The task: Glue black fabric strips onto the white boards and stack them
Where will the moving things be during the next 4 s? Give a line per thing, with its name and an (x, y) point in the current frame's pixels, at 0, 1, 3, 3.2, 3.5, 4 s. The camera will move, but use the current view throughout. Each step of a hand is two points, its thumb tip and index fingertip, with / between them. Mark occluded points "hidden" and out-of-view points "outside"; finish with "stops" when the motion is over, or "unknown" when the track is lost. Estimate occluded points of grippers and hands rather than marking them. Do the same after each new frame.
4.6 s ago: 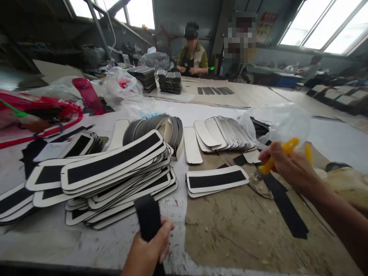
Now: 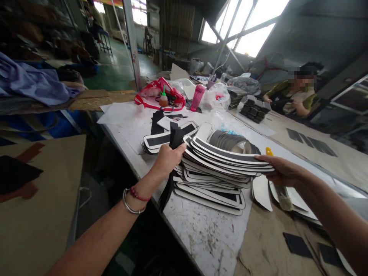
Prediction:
yellow-handled glue brush: (277, 178) hidden (273, 180) (271, 176) (271, 141) (198, 122)
bundle of black fabric strips: (174, 150) (144, 161) (179, 157) (181, 157) (146, 151) (139, 159)
stack of white boards with black strips: (225, 165) hidden (222, 169) (222, 171) (217, 164) (217, 164)
white board with black strip: (164, 139) (176, 136) (216, 153) (219, 155) (216, 152) (216, 152)
left hand: (188, 144)/(181, 155) (158, 156)/(145, 134) (184, 147)/(191, 147) (180, 147)/(190, 145) (153, 145)/(149, 135) (147, 139)/(134, 152)

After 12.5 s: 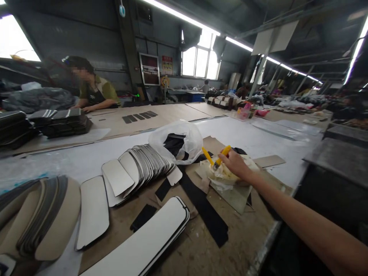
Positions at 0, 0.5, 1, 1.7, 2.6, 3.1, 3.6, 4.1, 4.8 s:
yellow-handled glue brush: (222, 156) (216, 165) (185, 219) (172, 227) outside outside outside (105, 274) outside
black fabric strip: hidden hidden hidden hidden hidden outside (164, 273) outside (143, 269)
right hand: (219, 154)/(220, 154) (213, 168)/(213, 168) (186, 209)/(186, 211) (167, 224)/(171, 221) outside outside (144, 259)/(157, 258) outside outside

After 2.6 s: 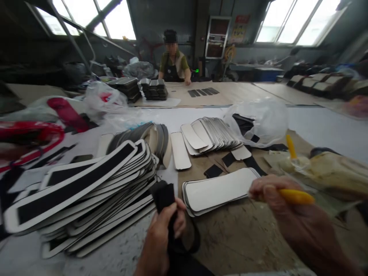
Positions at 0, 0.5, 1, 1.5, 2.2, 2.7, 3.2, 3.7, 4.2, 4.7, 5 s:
yellow-handled glue brush: (285, 196) (233, 209) (276, 208) (207, 186) (195, 188) (259, 175) (242, 176) (255, 169) (276, 189) (283, 202) (284, 206)
bundle of black fabric strips: (170, 219) (201, 244) (201, 269) (176, 225) (179, 221) (175, 224) (169, 212) (167, 206) (168, 218) (174, 244) (172, 248)
white board: (221, 189) (221, 189) (221, 189) (221, 189) (221, 189) (221, 189) (217, 192) (218, 188) (221, 194) (228, 203) (229, 207)
black fabric strip: hidden (214, 226) (261, 209) (223, 202) (222, 198) (223, 191) (216, 191) (217, 188) (220, 193) (226, 203) (228, 206)
left hand: (174, 203)/(181, 210) (218, 230)/(222, 236) (219, 261)/(219, 271) (192, 198)/(186, 202) (192, 196)/(184, 202) (189, 197)/(180, 201) (187, 199)/(177, 199) (187, 198)/(176, 197) (185, 202)/(176, 201) (186, 209)/(183, 210) (187, 214)/(183, 214)
right hand: (263, 188)/(253, 191) (215, 208)/(226, 219) (258, 188)/(258, 194) (202, 197)/(206, 197) (197, 196)/(196, 191) (248, 180)/(253, 183) (237, 178)/(241, 176) (246, 167)/(248, 168) (254, 176)/(260, 186) (259, 188)/(266, 196) (261, 192)/(260, 194)

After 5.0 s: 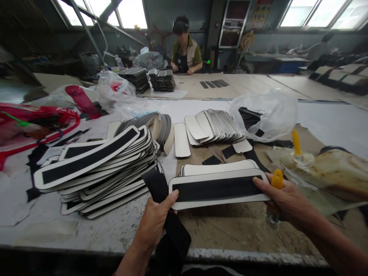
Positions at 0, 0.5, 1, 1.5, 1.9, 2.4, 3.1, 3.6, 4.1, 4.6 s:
yellow-handled glue brush: (275, 195) (279, 219) (294, 201) (239, 160) (233, 169) (271, 171) (218, 193) (245, 182) (204, 164) (202, 168)
bundle of black fabric strips: (164, 215) (166, 224) (168, 206) (175, 194) (176, 192) (175, 188) (188, 207) (205, 229) (172, 192) (175, 191)
white board: (219, 189) (218, 208) (224, 207) stops
black fabric strip: (219, 189) (218, 207) (224, 206) stops
black fabric strip: hidden hidden hidden hidden hidden hidden (197, 196) (231, 188) (214, 178) (215, 179)
left hand: (180, 191)/(177, 191) (180, 208)/(176, 212) (180, 206)/(176, 223) (186, 174)/(179, 177) (186, 176)/(179, 178) (187, 176)/(180, 179) (201, 196)/(208, 206) (216, 230)/(222, 254) (186, 174)/(183, 179) (187, 175)/(184, 180)
right hand: (253, 179)/(254, 183) (257, 199)/(260, 209) (273, 191)/(279, 209) (245, 150)/(228, 160) (225, 161)/(225, 167) (262, 165)/(260, 167) (196, 182)/(206, 190) (233, 163)/(233, 172) (196, 172)/(202, 175) (196, 173)/(200, 176)

